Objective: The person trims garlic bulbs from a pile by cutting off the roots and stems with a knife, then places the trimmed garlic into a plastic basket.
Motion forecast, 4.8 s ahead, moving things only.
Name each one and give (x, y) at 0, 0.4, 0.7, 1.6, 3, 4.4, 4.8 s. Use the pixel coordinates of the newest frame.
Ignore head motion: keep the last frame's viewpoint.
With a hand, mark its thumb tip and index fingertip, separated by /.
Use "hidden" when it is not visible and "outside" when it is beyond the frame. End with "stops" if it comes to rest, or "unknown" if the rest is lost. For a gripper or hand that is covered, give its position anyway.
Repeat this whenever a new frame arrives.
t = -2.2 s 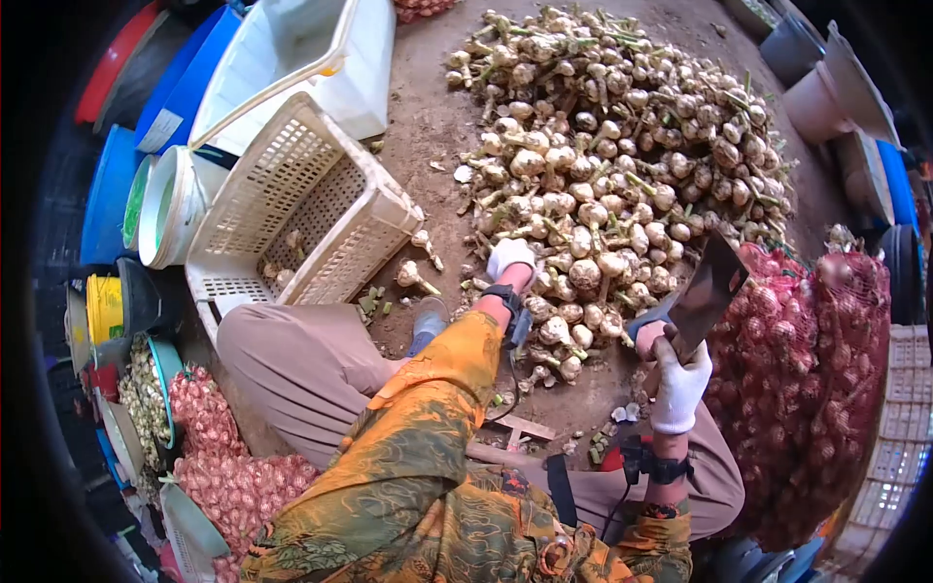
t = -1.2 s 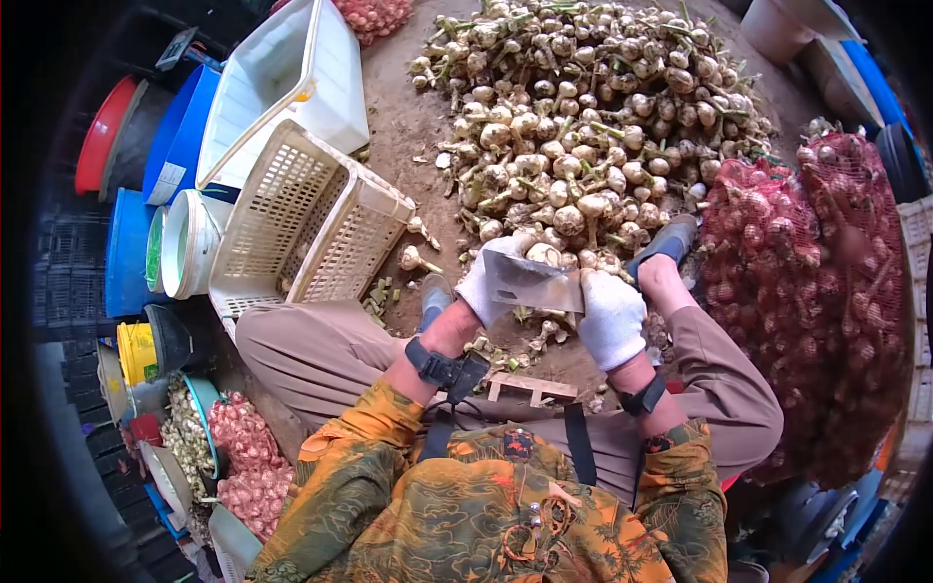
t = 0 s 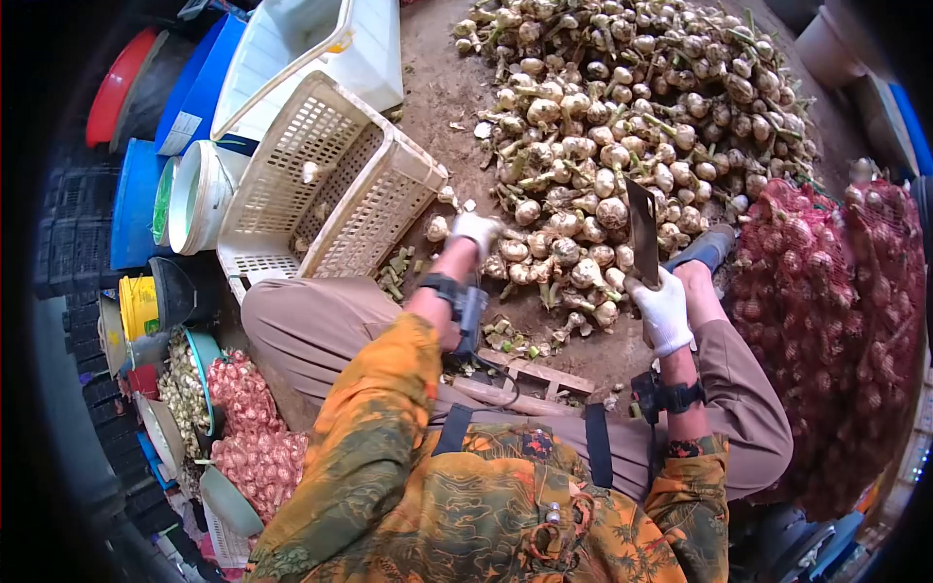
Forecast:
cleaver knife: (643, 238) (641, 226) (590, 251) (573, 297) (654, 233) (579, 287) (634, 262)
garlic bulb: hidden (519, 243) (574, 228) (574, 267) hidden hidden hidden
garlic bulb: hidden hidden hidden hidden (567, 252) (584, 267) (570, 284)
left hand: (496, 232)/(487, 230) (531, 246)/(514, 231) (586, 249)/(587, 208) (580, 292)/(581, 253) (572, 249)/(548, 247) (585, 287)/(589, 252) (585, 317)/(582, 261)
right hand: (627, 280)/(631, 283) (629, 275)/(636, 270) (628, 292)/(626, 268) (609, 297)/(609, 289) (645, 279)/(646, 274) (615, 307)/(613, 291) (634, 289)/(631, 278)

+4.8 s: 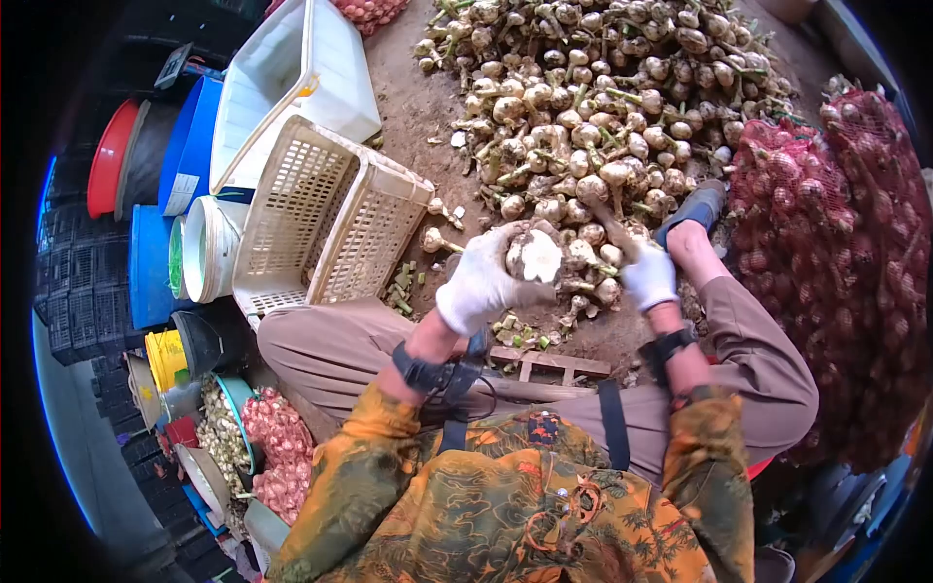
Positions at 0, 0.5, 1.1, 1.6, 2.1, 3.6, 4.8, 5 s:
cleaver knife: (614, 230) (608, 218) (572, 230) (598, 212) (607, 227) (570, 236) (603, 216) (607, 224)
garlic bulb: (535, 257) (543, 230) (548, 244) hidden hidden hidden hidden hidden
garlic bulb: hidden hidden hidden (488, 263) (514, 217) (526, 224) hidden hidden
garlic bulb: (436, 207) (436, 207) (436, 207) (436, 207) (436, 207) (436, 207) (462, 191) (517, 190)
left hand: (554, 285)/(544, 234) (558, 258)/(539, 204) (557, 251)/(557, 245) (455, 238)/(455, 232) (528, 233)/(520, 207) (546, 234)/(544, 220) (474, 188)/(471, 186) (527, 196)/(523, 178)
right hand: (619, 256)/(614, 246) (629, 252)/(630, 247) (601, 263)/(597, 247) (608, 259)/(608, 253) (597, 250)/(598, 241) (596, 270)/(591, 256) (604, 260)/(606, 257) (605, 254)/(606, 239)

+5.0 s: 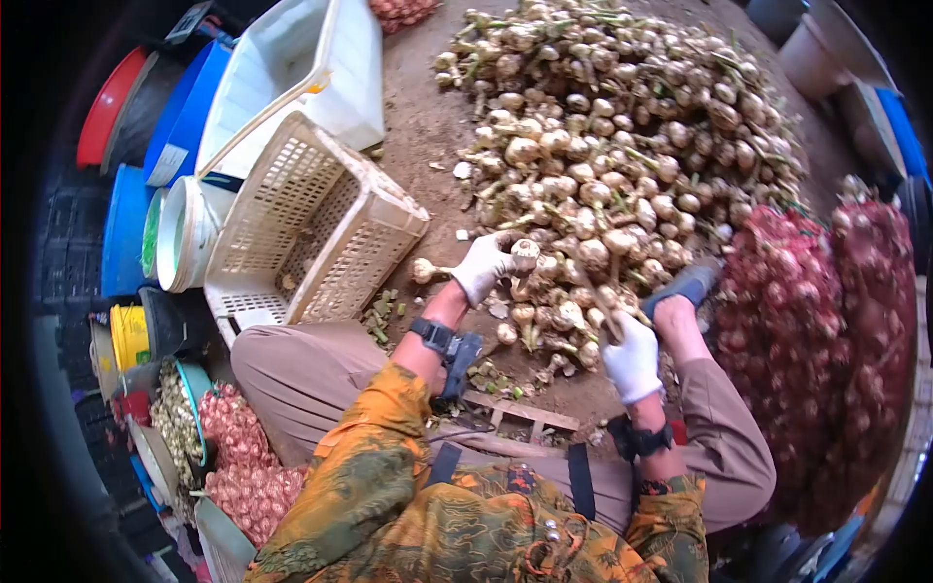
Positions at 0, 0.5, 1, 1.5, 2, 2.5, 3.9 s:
cleaver knife: (609, 306) (563, 329) (608, 286) (572, 325) (598, 301) (603, 297) (605, 297)
garlic bulb: (525, 254) (570, 310) (531, 288) (464, 251) (307, 261) hidden hidden
garlic bulb: (423, 270) (423, 270) (423, 270) (424, 268) (424, 266) (492, 235) (555, 317)
left hand: (535, 263)/(532, 239) (575, 331)/(580, 304) (542, 314)/(553, 279) (441, 248)/(461, 230) (418, 254)/(425, 260) (508, 244)/(498, 222) (563, 349)/(560, 292)
right hand: (602, 335)/(606, 321) (606, 354)/(605, 345) (611, 329)/(613, 322) (576, 361)/(572, 352) (589, 348)/(589, 345) (598, 329)/(602, 319) (617, 334)/(617, 323)

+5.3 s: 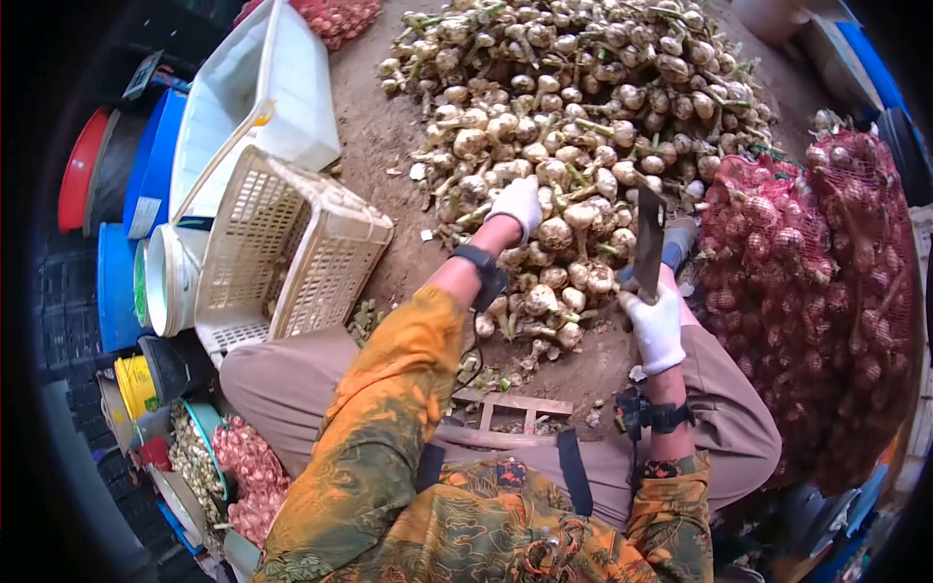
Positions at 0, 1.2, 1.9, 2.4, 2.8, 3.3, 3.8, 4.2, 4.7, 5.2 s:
cleaver knife: (649, 245) (612, 262) (577, 298) (617, 241) (691, 232) (557, 284) (528, 322) (530, 296) (554, 287) (612, 244)
garlic bulb: (534, 189) (516, 325) (541, 318) (249, 241) hidden hidden hidden hidden hidden hidden
garlic bulb: hidden hidden hidden hidden (586, 217) (580, 254) (534, 294) (519, 302) (525, 319) (218, 265)
left hand: (529, 201)/(529, 191) (540, 357)/(532, 305) (564, 324)/(567, 306) (307, 211)/(290, 196) (591, 220)/(561, 214) (577, 283)/(577, 234) (539, 325)/(537, 283) (542, 327)/(529, 280) (548, 335)/(553, 319) (289, 225)/(276, 200)
right hand: (622, 293)/(623, 289) (613, 300)/(613, 289) (573, 318)/(573, 300) (605, 293)/(605, 290) (654, 280)/(656, 276) (613, 314)/(607, 301) (580, 332)/(574, 322) (578, 323)/(581, 310) (579, 323)/(581, 296) (612, 291)/(614, 283)

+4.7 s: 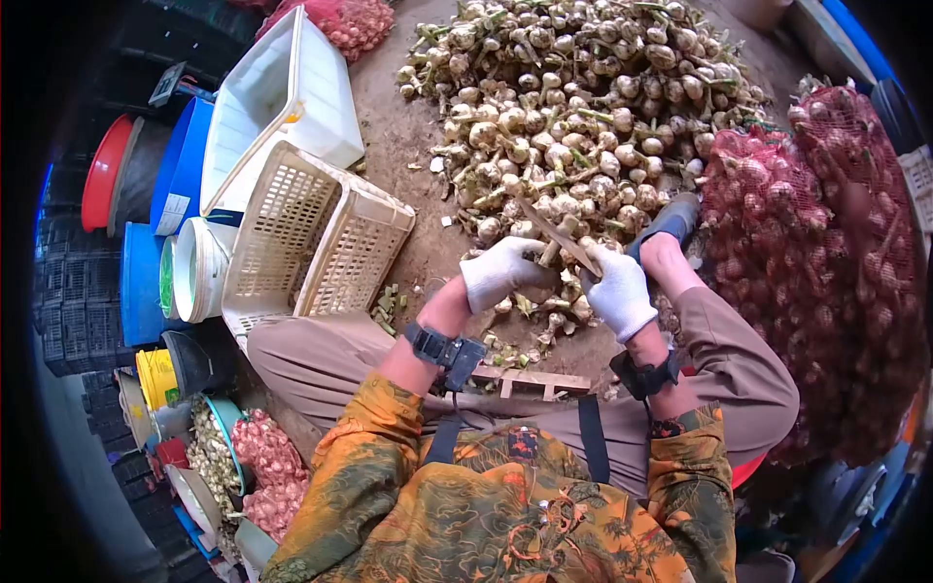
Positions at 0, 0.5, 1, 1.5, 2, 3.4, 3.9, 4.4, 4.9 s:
cleaver knife: (560, 239) (611, 203) (641, 194) (638, 229) (529, 271) (607, 245) (553, 247) (587, 212) (590, 251)
garlic bulb: (534, 262) (257, 222) hidden hidden hidden hidden hidden hidden hidden
garlic bulb: hidden hidden (578, 221) (581, 213) (561, 236) (516, 241) (518, 249) (305, 236) hidden
left hand: (555, 274)/(560, 264) (324, 191)/(313, 170) (559, 221)/(582, 204) (591, 229)/(587, 192) (563, 259)/(556, 211) (521, 275)/(521, 221) (528, 259)/(537, 241) (468, 245)/(475, 232) (517, 259)/(517, 242)
right hand: (585, 272)/(585, 247) (615, 246)/(617, 240) (630, 237)/(635, 232) (623, 244)/(629, 234) (589, 289)/(586, 279) (603, 260)/(605, 254) (581, 280)/(576, 266) (589, 262)/(592, 259) (581, 266)/(582, 257)

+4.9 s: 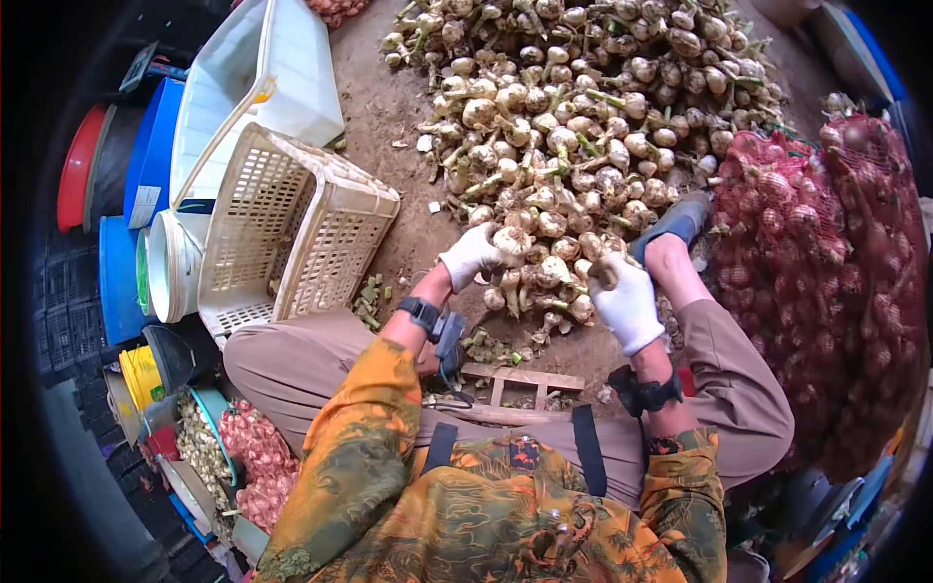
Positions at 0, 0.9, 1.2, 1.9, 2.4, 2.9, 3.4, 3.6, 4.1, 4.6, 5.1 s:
cleaver knife: (601, 265) (600, 226) (584, 242) (660, 203) (642, 222) (663, 225) (666, 220) (615, 240) (526, 290) (556, 247) (569, 263)
garlic bulb: (510, 243) (503, 284) (495, 277) (253, 254) hidden hidden hidden hidden hidden hidden hidden
garlic bulb: hidden hidden hidden hidden (553, 264) (579, 250) (588, 271) (560, 261) (526, 256) (529, 265) (545, 299)
left hand: (516, 264)/(515, 241) (525, 331)/(518, 261) (492, 263)/(502, 242) (499, 242)/(502, 230) (566, 255)/(569, 253) (569, 221)/(555, 225) (596, 308)/(577, 234) (581, 302)/(563, 237) (534, 273)/(531, 241) (542, 300)/(529, 246) (563, 292)/(569, 286)
right hand: (590, 282)/(592, 271) (628, 275)/(626, 263) (578, 296)/(582, 279) (628, 261)/(627, 259) (614, 268)/(617, 260) (605, 260)/(607, 253) (615, 253)/(614, 248) (602, 280)/(611, 275) (582, 304)/(576, 291) (594, 289)/(589, 274) (584, 294)/(586, 273)

